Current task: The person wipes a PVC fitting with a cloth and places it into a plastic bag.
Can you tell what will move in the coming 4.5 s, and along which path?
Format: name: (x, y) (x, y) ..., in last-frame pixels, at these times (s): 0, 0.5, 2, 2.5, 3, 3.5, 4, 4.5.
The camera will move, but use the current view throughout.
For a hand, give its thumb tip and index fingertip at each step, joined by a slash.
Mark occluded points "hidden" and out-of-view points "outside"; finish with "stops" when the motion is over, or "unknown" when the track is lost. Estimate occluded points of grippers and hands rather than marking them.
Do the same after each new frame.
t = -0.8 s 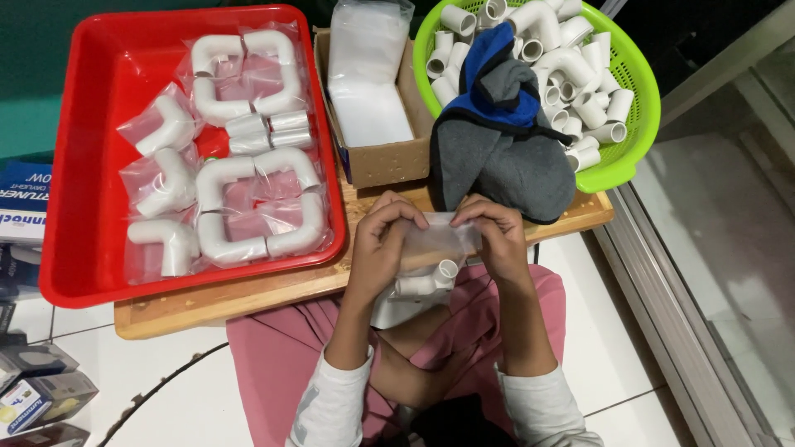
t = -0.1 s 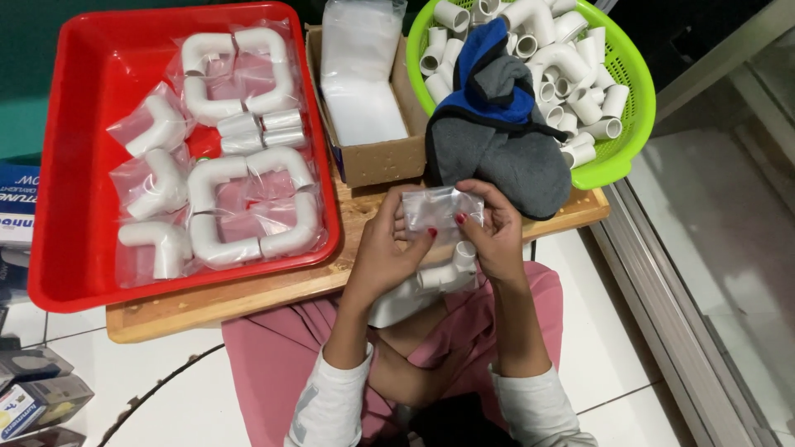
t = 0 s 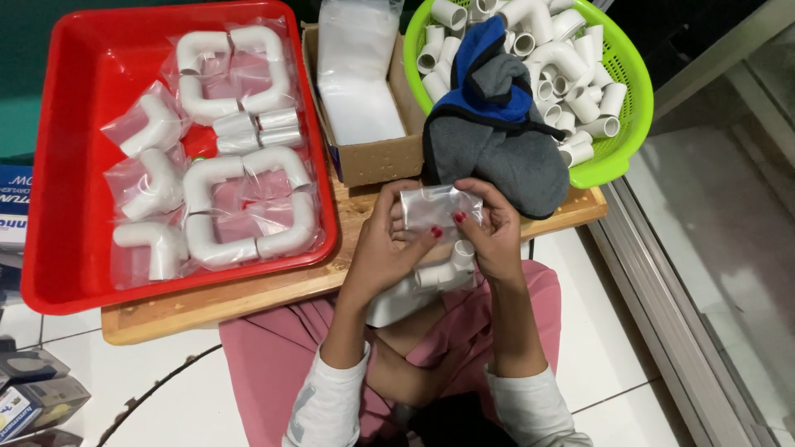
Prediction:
clear plastic bag containing a white PVC elbow: (442, 236) (434, 235) (446, 238) (440, 240) (439, 239) (430, 236) (423, 229) (416, 226)
left hand: (435, 232)/(420, 190) (414, 213)/(411, 209) (438, 234)/(429, 193) (425, 217)/(428, 209) (408, 208)/(419, 208) (393, 203)/(408, 201) (383, 203)/(397, 198) (377, 204)/(394, 198)
right hand: (456, 216)/(459, 187) (445, 217)/(468, 169) (458, 214)/(456, 216) (454, 215)/(450, 224) (456, 215)/(450, 227) (467, 231)/(453, 235) (438, 234)/(433, 201) (449, 216)/(431, 222)

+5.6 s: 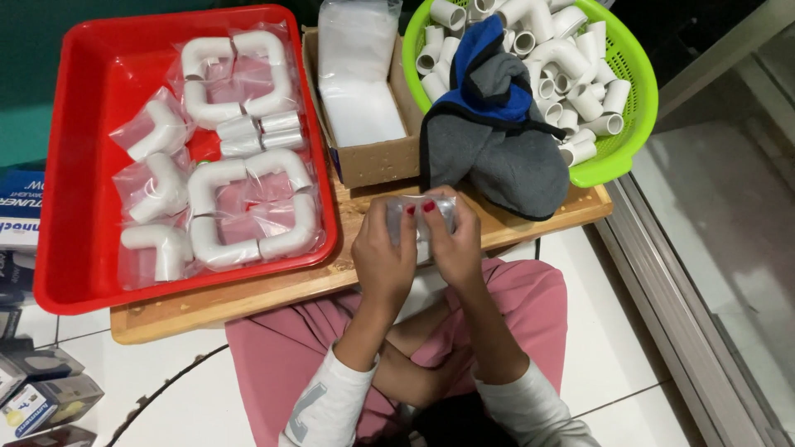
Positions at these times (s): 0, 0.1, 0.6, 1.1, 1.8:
left hand: (412, 210)/(401, 208) (413, 209)/(401, 210) (408, 209)/(402, 204) (409, 212)/(406, 210) (407, 221)/(417, 219)
right hand: (427, 201)/(417, 204) (432, 197)/(416, 206) (422, 191)/(410, 219) (426, 196)/(414, 226) (425, 197)/(412, 230)

